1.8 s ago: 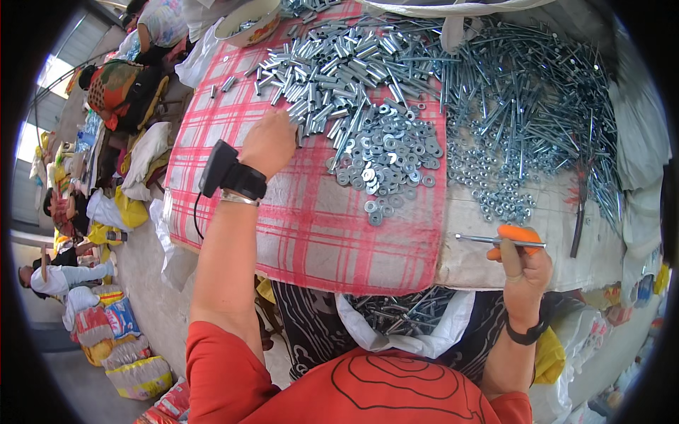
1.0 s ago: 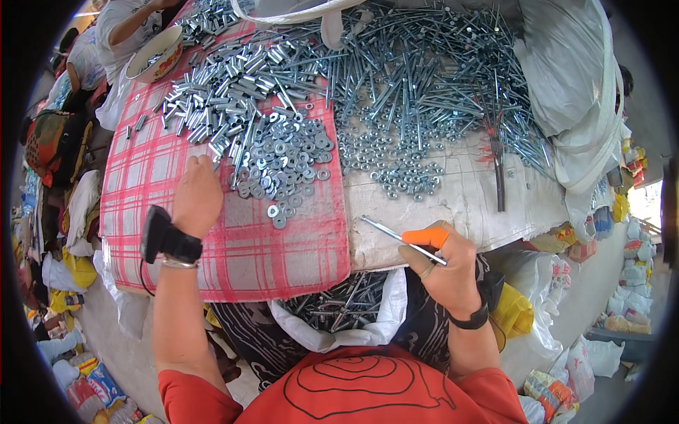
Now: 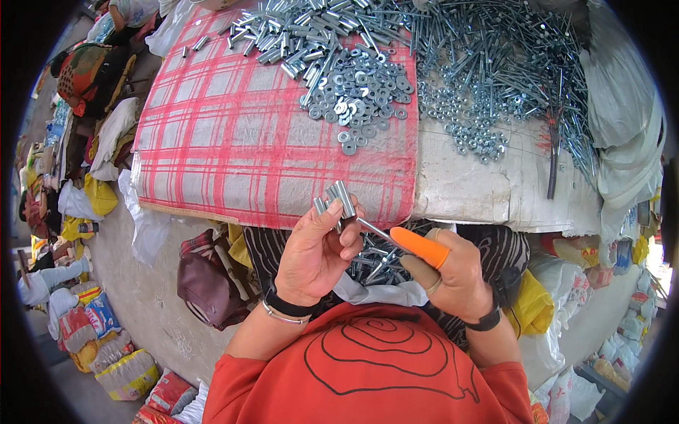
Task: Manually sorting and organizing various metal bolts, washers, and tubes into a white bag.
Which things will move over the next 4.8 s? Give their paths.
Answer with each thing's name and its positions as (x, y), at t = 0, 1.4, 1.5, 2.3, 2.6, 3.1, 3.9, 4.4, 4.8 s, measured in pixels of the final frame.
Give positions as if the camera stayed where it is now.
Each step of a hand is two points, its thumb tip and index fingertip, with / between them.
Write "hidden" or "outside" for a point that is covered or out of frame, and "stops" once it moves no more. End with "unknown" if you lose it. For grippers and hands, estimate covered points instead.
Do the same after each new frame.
long steel bolt: (384, 235) (380, 223) (383, 224) (383, 222) (388, 217) (401, 228) (406, 232) (419, 233) (437, 249)
bunch of short metal tubes: (334, 202) (364, 249) (366, 249) (365, 247) (367, 243) (377, 252) (381, 254) (387, 253) (400, 281)
flat steel washer: hidden hidden hidden hidden (408, 139) (431, 195) (396, 245) (407, 245) (390, 231)
small hex nut: hidden hidden hidden hidden hidden hidden (458, 167) (444, 204) (410, 201)
left hand: (330, 205)/(348, 202) (379, 246)/(393, 243) (383, 247)/(396, 243) (382, 244)/(394, 240) (385, 242)/(396, 236) (395, 252)/(405, 244) (396, 255)/(403, 245) (402, 256)/(407, 247) (410, 275)/(417, 266)
right hand: (404, 262)/(398, 235) (453, 148)/(452, 141) (450, 148)/(449, 140) (412, 123)/(408, 120) (423, 144)/(419, 136) (432, 206)/(434, 186) (455, 177)/(462, 165) (444, 213)/(447, 195) (405, 249)/(407, 220)

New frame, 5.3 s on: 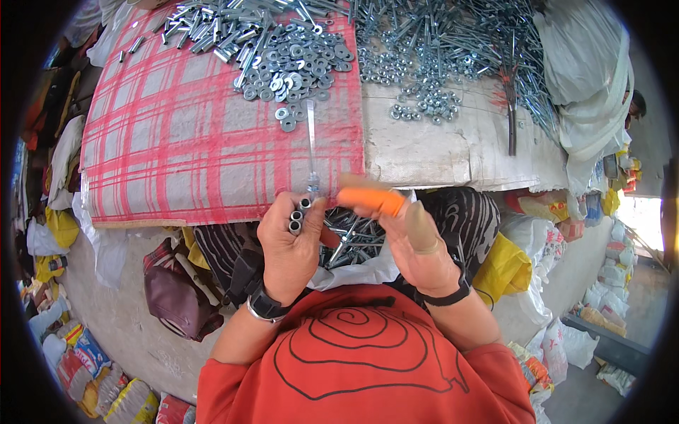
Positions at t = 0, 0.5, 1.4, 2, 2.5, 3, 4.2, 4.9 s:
long steel bolt: (312, 164) (359, 215) hidden hidden hidden hidden hidden hidden
bunch of short metal tubes: (298, 216) (325, 238) (326, 236) (320, 229) (309, 226) (295, 212) (311, 247) (309, 233)
long steel bolt: hidden hidden hidden (421, 123) (354, 223) (346, 217) (323, 205) (326, 196)
flat steel washer: (313, 188) (338, 229) hidden hidden hidden hidden hidden hidden
small hex nut: (313, 177) (344, 225) hidden hidden hidden hidden hidden hidden
left hand: (324, 206)/(317, 213) (328, 237)/(326, 225) (346, 238)/(356, 234) (340, 239)/(352, 201) (320, 225)/(326, 195) (295, 201)/(324, 190) (341, 244)/(347, 239) (335, 224)/(344, 209)
right hand: (412, 216)/(346, 192) (445, 142)/(451, 122) (503, 86)/(508, 74) (420, 133)/(418, 111) (385, 241)/(370, 216) (369, 239)/(362, 219) (397, 114)/(398, 102) (352, 117)/(344, 105)

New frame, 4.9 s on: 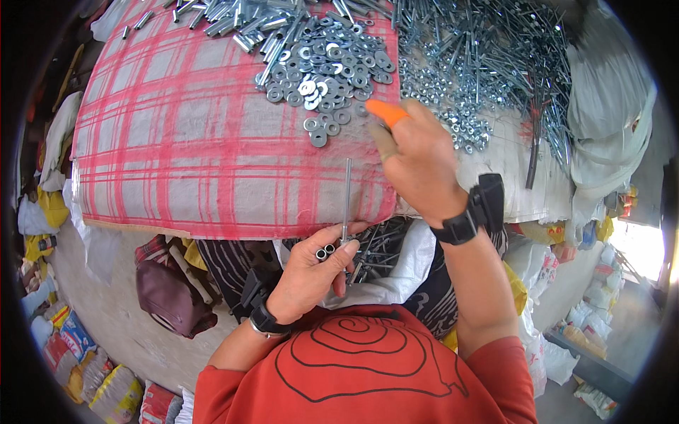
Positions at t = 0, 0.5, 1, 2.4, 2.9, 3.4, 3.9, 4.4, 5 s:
bunch of short metal tubes: (325, 251) (331, 258) (342, 265) (349, 282) (349, 279) (326, 254) (328, 261) (334, 268) (315, 264)
long steel bolt: (346, 214) (358, 217) (377, 231) (381, 254) (392, 223) hidden hidden hidden hidden
long steel bolt: hidden hidden hidden hidden hidden hidden hidden (440, 187) (384, 261)
flat steel washer: (361, 110) (372, 170) (359, 244) (375, 255) (374, 244) hidden hidden hidden hidden
small hex nut: hidden hidden (407, 206) (384, 248) (381, 239) hidden hidden hidden hidden
left hand: (355, 246)/(363, 229) (361, 254)/(370, 236) (359, 257)/(368, 233) (374, 267)/(367, 265) (368, 254)/(356, 257) (323, 256)/(322, 241) (350, 268)/(362, 251) (355, 263)/(367, 236) (338, 264)/(345, 234)
right hand: (386, 135)/(379, 120) (380, 184)/(374, 166) (415, 205)/(404, 194) (397, 275)/(357, 228) (435, 240)/(373, 209) (504, 109)/(506, 92) (519, 94)/(526, 83) (435, 186)/(442, 172) (390, 271)/(388, 251)

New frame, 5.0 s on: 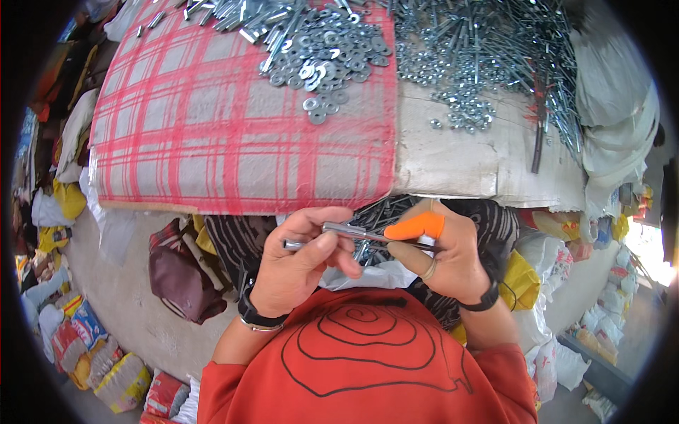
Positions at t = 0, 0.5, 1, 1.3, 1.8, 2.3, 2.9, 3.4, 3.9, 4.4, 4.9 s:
bunch of short metal tubes: (313, 238) (339, 244) (314, 236) (313, 232) (316, 234) (317, 236) hidden hidden (337, 241) (340, 243) (339, 246)
long steel bolt: (382, 237) (350, 203) (332, 200) (331, 194) (335, 198) (334, 196) (391, 205) (389, 194) (360, 214) (369, 207) (392, 221)
small hex nut: hidden hidden hidden hidden hidden hidden hidden hidden hidden (396, 171) (407, 210)
left hand: (335, 238)/(343, 210) (374, 243)/(383, 238) (343, 225)/(354, 206) (342, 223)/(354, 206) (345, 224)/(358, 209) (346, 226)/(357, 210) (380, 224)/(389, 207) (376, 219)/(376, 201) (363, 242)/(376, 228) (360, 242)/(368, 224) (363, 247)/(371, 229)
right hand: (389, 250)/(386, 227) (382, 201)/(387, 160) (414, 78)/(412, 70) (427, 106)/(436, 102) (424, 120)/(435, 117) (354, 131)/(351, 115) (406, 164)/(401, 152) (416, 162)/(414, 152) (424, 156)/(428, 132) (405, 181)/(396, 166) (409, 219)/(403, 189)

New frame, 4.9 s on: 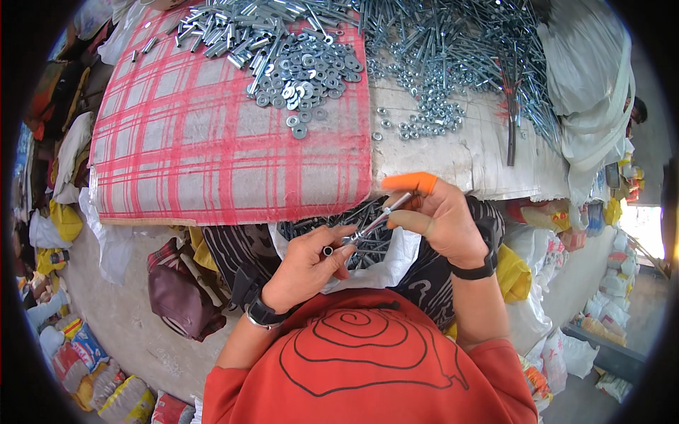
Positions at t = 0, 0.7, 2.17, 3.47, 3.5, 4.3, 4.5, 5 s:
bunch of short metal tubes: (328, 251) (334, 258) (326, 238) hidden hidden hidden hidden hidden
long steel bolt: (375, 223) (355, 228) hidden hidden hidden hidden hidden hidden
long steel bolt: hidden hidden (433, 62) (304, 212) (303, 211) (313, 207) (317, 206) (323, 207)
flat steel washer: hidden hidden hidden (317, 115) (317, 115) (317, 115) (320, 123) (328, 145)
small hex nut: (386, 211) (357, 225) hidden hidden hidden hidden hidden hidden
left hand: (350, 250)/(356, 234) (343, 234)/(335, 236) (342, 250)/(352, 225) (318, 236)/(351, 233) (327, 240)/(354, 238) (327, 229)/(335, 213) (329, 229)/(339, 214) (333, 229)/(343, 217)
right hand: (389, 219)/(382, 192) (395, 213)/(326, 207) (440, 74)/(441, 56) (313, 255)/(320, 190) (304, 244)/(310, 189) (334, 121)/(329, 109) (331, 123)/(327, 114) (337, 122)/(334, 117)

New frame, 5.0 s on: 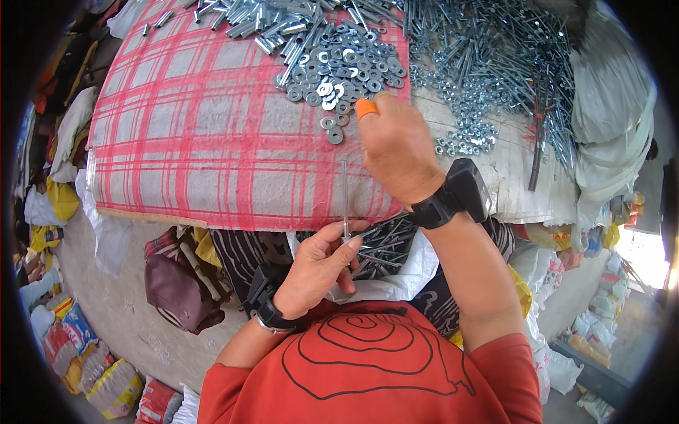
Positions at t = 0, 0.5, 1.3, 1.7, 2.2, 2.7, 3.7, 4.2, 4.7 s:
long steel bolt: (346, 215) (367, 225) (385, 274) (377, 241) (385, 231) (392, 245) (337, 220) (393, 279) (333, 249)
flat steel washer: (371, 158) (380, 189) (375, 299) (367, 277) hidden hidden hidden (378, 298) hidden
small hex nut: hidden hidden hidden hidden (442, 160) (426, 227) (397, 268) (383, 287) hidden
left hand: (356, 240)/(365, 227) (369, 255)/(377, 239) (373, 297)/(380, 285) (366, 283)/(369, 276) (377, 267)/(376, 261) (374, 272)/(373, 256) (343, 256)/(340, 257) (366, 299)/(368, 296) (323, 264)/(296, 224)
right hand: (371, 127)/(370, 122) (396, 199)/(389, 184) (378, 300)/(368, 287) (400, 235)/(402, 214) (437, 170)/(442, 158) (429, 231)/(431, 213) (439, 275)/(367, 248) (385, 283)/(372, 255) (353, 272)/(351, 233)

